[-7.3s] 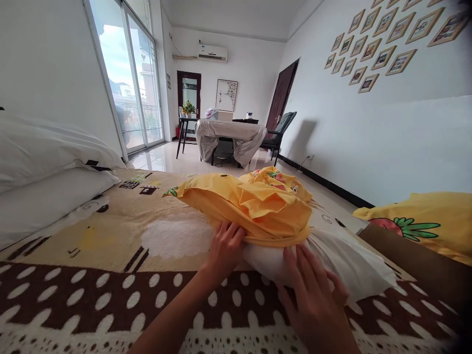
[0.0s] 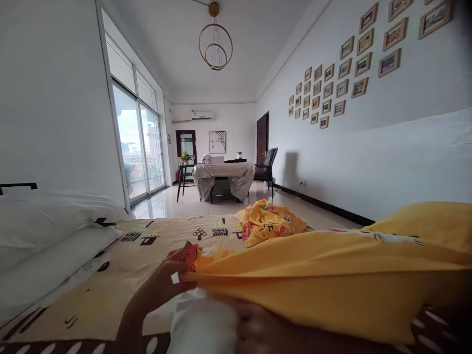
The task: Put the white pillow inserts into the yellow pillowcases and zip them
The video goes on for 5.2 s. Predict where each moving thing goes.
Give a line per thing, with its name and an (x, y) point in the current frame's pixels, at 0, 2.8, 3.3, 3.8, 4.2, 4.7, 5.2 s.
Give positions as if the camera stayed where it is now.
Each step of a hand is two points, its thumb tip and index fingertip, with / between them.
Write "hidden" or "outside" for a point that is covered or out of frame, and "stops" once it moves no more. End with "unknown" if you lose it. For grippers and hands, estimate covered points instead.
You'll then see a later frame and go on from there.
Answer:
yellow pillowcase: (324, 275) hidden (259, 225) (245, 236) (243, 238) (241, 228) (235, 234)
white pillow insert: (206, 325) (223, 304) (254, 318) (270, 318) (268, 321) (249, 293) (246, 297)
right hand: outside (224, 325)/(208, 251) (233, 291)/(233, 289) (226, 261)/(219, 266) (260, 299)/(245, 294) outside/(228, 290) (216, 272)/(210, 262)

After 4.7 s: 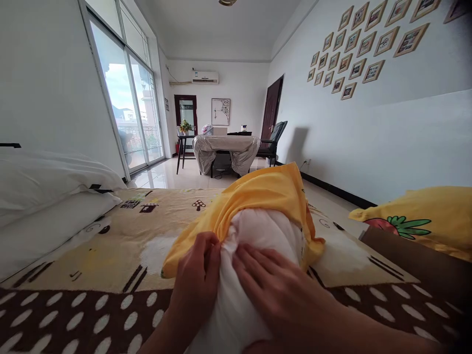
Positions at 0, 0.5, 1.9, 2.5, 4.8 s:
yellow pillowcase: (247, 202) (238, 208) (266, 233) (267, 209) hidden
white pillow insert: (251, 270) (245, 270) (225, 227) (241, 232) (241, 255)
left hand: (216, 246)/(219, 247) (212, 248)/(218, 243) (183, 237)/(179, 250) (203, 242)/(197, 261) unknown
right hand: outside/(228, 266) (215, 244)/(209, 234) (218, 234)/(206, 229) (224, 282)/(208, 264) (190, 323)/(197, 317)

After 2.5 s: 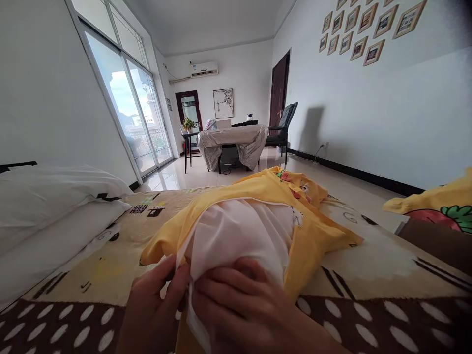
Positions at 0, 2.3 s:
white pillow insert: (236, 251) (241, 273)
right hand: (211, 325)/(191, 298) outside/(190, 353)

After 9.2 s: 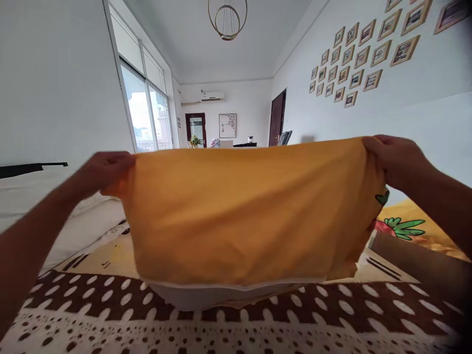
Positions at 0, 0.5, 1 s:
yellow pillowcase: (251, 216) (254, 233) (257, 249)

